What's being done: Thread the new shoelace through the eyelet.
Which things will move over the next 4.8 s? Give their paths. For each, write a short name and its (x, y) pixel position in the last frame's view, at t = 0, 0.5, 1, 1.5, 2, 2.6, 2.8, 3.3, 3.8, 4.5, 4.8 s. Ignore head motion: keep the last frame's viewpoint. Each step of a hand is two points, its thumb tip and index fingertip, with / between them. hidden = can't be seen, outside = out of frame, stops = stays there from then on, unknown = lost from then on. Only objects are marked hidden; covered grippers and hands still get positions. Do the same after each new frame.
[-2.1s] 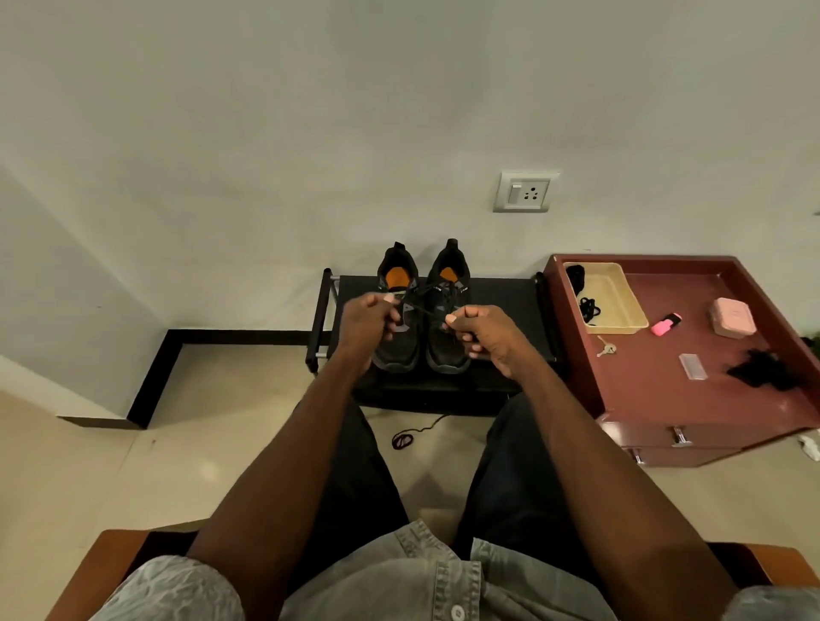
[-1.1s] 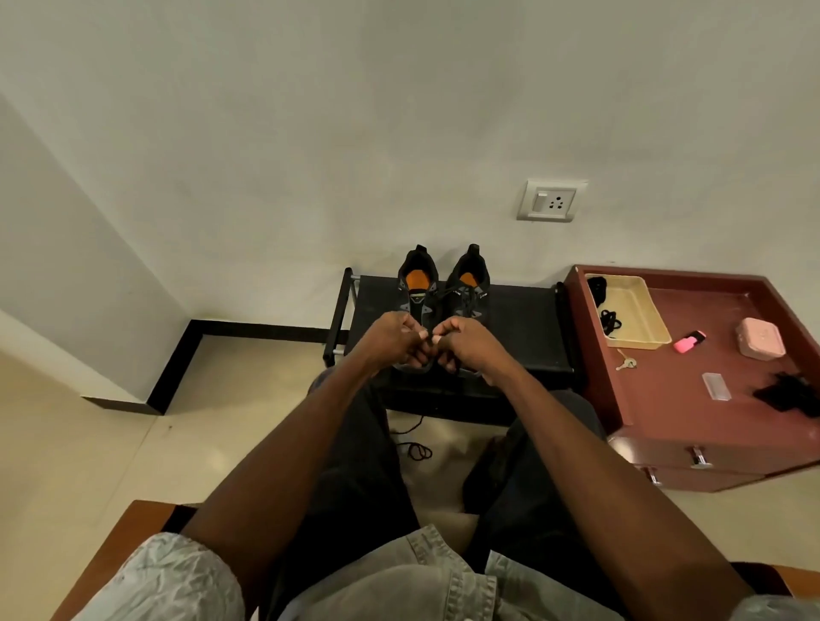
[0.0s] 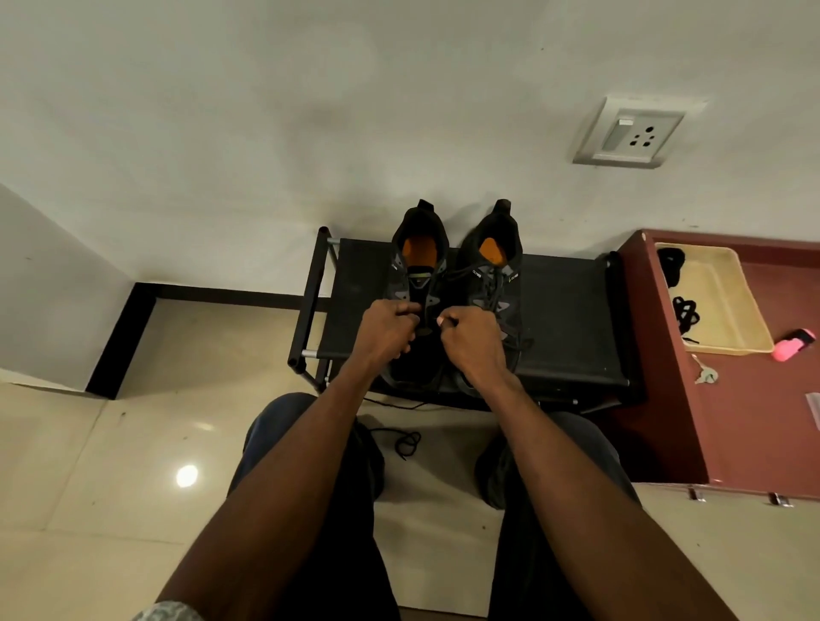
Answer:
black shoelace: (429, 320) (428, 320) (430, 318) (427, 322) (422, 317) (414, 381) (396, 381) (417, 336) (398, 370) (414, 368) (401, 406)
left hand: (411, 314)/(419, 302) (419, 311)/(428, 306) (420, 316)/(427, 306) (423, 319)/(427, 310) (417, 318)/(418, 328) (386, 425)/(386, 432) (353, 452)/(348, 447) (427, 331)/(418, 319) (339, 453)/(330, 446) (418, 355)/(410, 357) (380, 441)/(370, 439)
right hand: (444, 319)/(436, 330) (440, 320)/(437, 333) (441, 322)/(433, 320) (433, 320)/(430, 323) (427, 314)/(434, 302) (440, 304)/(457, 324) (437, 303)/(451, 317) (430, 304)/(440, 301) (432, 304)/(451, 321) (428, 313)/(446, 326) (423, 317)/(443, 323)

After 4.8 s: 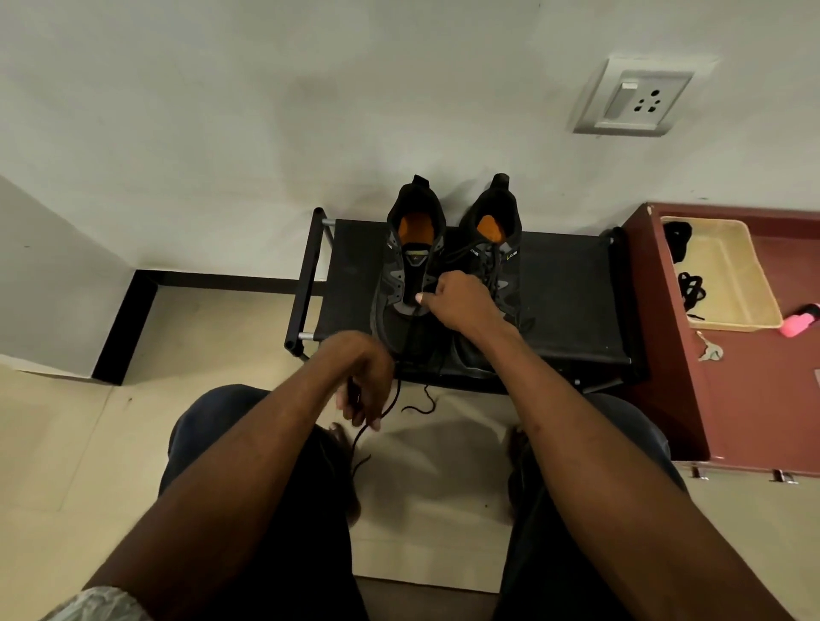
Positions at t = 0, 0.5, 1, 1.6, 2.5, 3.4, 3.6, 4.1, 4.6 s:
black shoelace: (396, 388) (420, 334) (413, 349) (394, 361) (390, 349) (414, 287) (411, 294) (425, 284) (424, 280)
left hand: (375, 422)/(365, 420) (418, 327)/(405, 322) (407, 326)/(405, 334) (399, 350)/(393, 365) (379, 367)/(384, 373) (372, 287)/(371, 295) (381, 298)/(377, 307) (366, 290)/(364, 296) (378, 283)/(382, 291)
right hand: (417, 298)/(438, 304) (428, 326)/(437, 337) (438, 334)/(453, 346) (441, 301)/(453, 305) (423, 327)/(395, 311) (466, 287)/(467, 303) (454, 296)/(454, 266) (515, 281)/(528, 276) (479, 273)/(478, 286)

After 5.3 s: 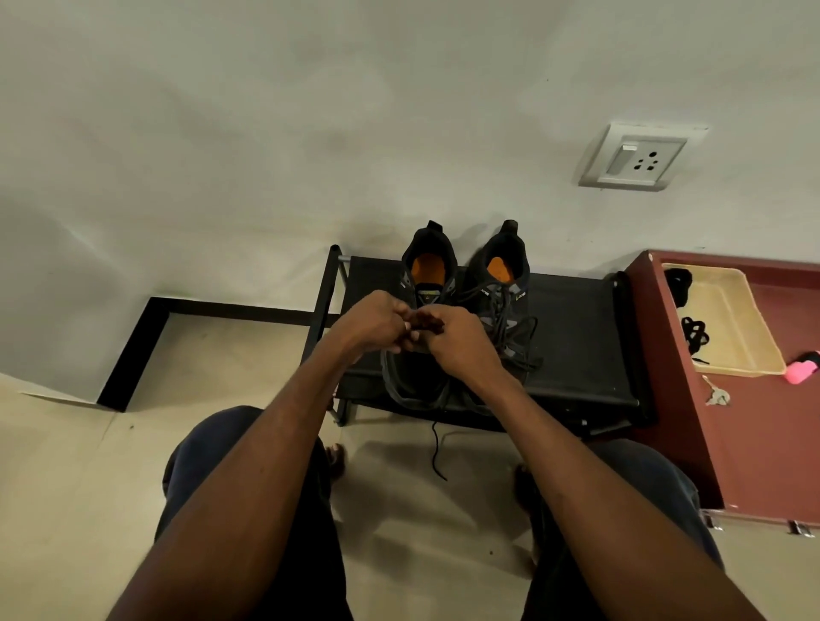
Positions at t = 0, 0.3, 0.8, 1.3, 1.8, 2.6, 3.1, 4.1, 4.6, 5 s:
black shoelace: (413, 325) (416, 325) (408, 336) (409, 339) (409, 338) (406, 321) (369, 317) (383, 216) (396, 408) (399, 409)
black shoe with orange insole: (423, 307) (423, 307) (421, 313) (421, 314) (423, 314) (424, 317) (422, 322) stops
left hand: (409, 321)/(418, 327) (413, 322)/(410, 319) (389, 335)/(398, 337) (397, 337)/(401, 334) (391, 340)/(398, 334) (391, 306)/(397, 304) (366, 304)/(360, 265) (338, 179)/(345, 180) (391, 391)/(368, 404) (393, 379)/(380, 388)
right hand: (414, 334)/(409, 327) (423, 330)/(414, 330) (431, 340)/(427, 354) (427, 336)/(426, 337) (421, 338)/(412, 342) (453, 322)/(431, 305) (458, 321)/(429, 304) (441, 320)/(431, 307) (445, 326)/(428, 305) (438, 343)/(448, 346)

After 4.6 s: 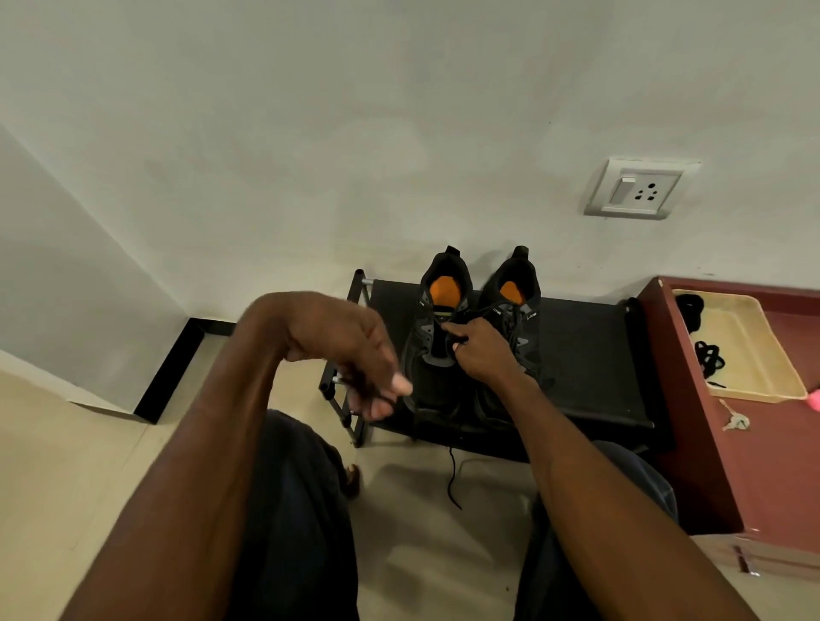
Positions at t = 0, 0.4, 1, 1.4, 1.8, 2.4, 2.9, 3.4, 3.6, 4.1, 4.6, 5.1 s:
black shoelace: (407, 398) (412, 417) (413, 393) (415, 393) (408, 382) (413, 411) (443, 357) (431, 352) (442, 343) (444, 348) (434, 346) (441, 342)
left hand: (403, 380)/(382, 395) (408, 388)/(395, 396) (429, 380)/(418, 379) (432, 381)/(418, 380) (412, 360)/(408, 369) (410, 411)/(400, 410) (436, 352)/(448, 364) (432, 351)/(430, 350) (406, 347)/(412, 349) (431, 350)/(434, 351) (429, 347)/(437, 350) (418, 340)/(420, 341)
right hand: (457, 341)/(442, 322) (450, 357)/(460, 360) (456, 356)/(462, 351) (458, 352)/(463, 349) (461, 356)/(463, 355) (465, 378)/(461, 381) (454, 348)/(450, 347) (439, 354)/(430, 350) (505, 340)/(498, 352) (464, 343)/(453, 345) (437, 362)/(423, 346) (471, 344)/(468, 320)

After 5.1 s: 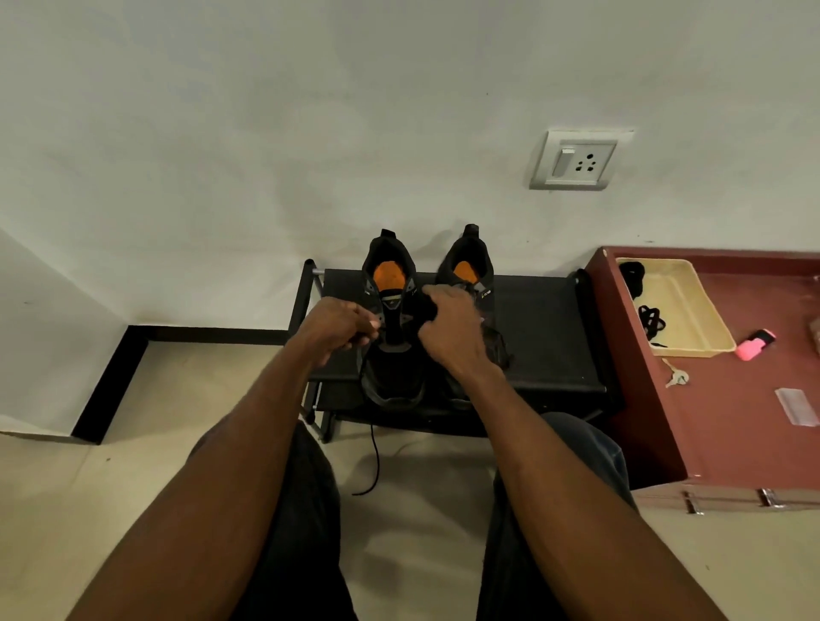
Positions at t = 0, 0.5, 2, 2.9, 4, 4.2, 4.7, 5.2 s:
black shoelace: (397, 327) (393, 324) (380, 329) (377, 331) (350, 240) (336, 200) (368, 340) (340, 249)
left hand: (373, 326)/(375, 327) (376, 322)/(378, 322) (363, 333)/(369, 328) (368, 337)/(371, 330) (306, 154)/(312, 149) (265, 60)/(267, 52) (367, 354)/(363, 350) (308, 178)/(310, 198)
right hand: (427, 326)/(422, 302) (415, 322)/(409, 325) (397, 327)/(388, 330) (396, 332)/(383, 335) (426, 315)/(395, 298) (425, 318)/(399, 301) (418, 319)/(395, 302) (390, 363)/(399, 300)

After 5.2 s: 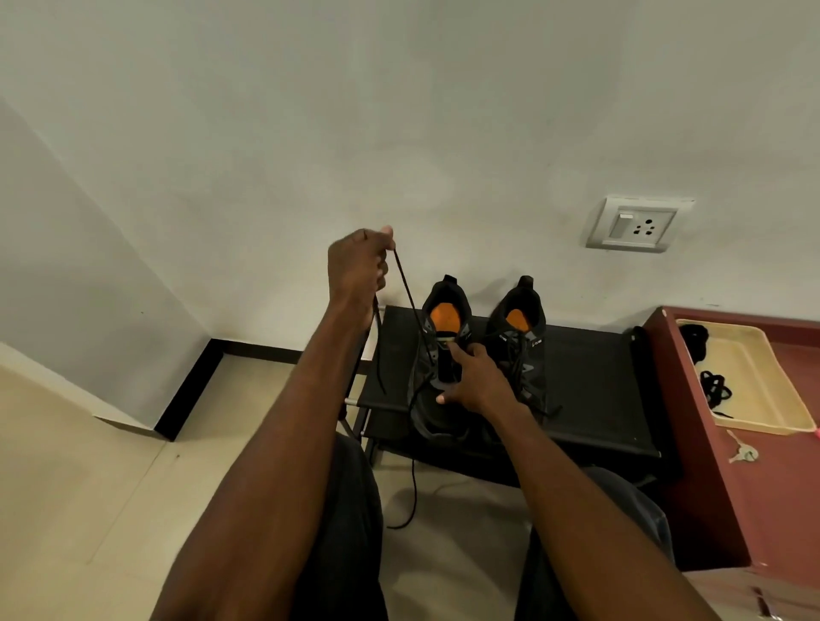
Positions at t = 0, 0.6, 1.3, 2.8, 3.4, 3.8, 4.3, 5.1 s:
black shoelace: (409, 294) (416, 283) (392, 376) (416, 405) (411, 411) (412, 419) (429, 405) (458, 353)
left hand: (389, 235)/(390, 251) (394, 197)/(395, 220) (363, 346)/(355, 341) (421, 384)/(423, 395) (416, 399)/(418, 403) (416, 406)/(414, 415) (407, 404)/(415, 408) (451, 365)/(452, 342)
right hand: (439, 400)/(452, 342) (438, 402)/(452, 343) (445, 389)/(443, 353) (420, 418)/(468, 363) (423, 416)/(466, 364) (422, 418)/(465, 366) (441, 369)/(439, 365) (468, 351)/(467, 347)

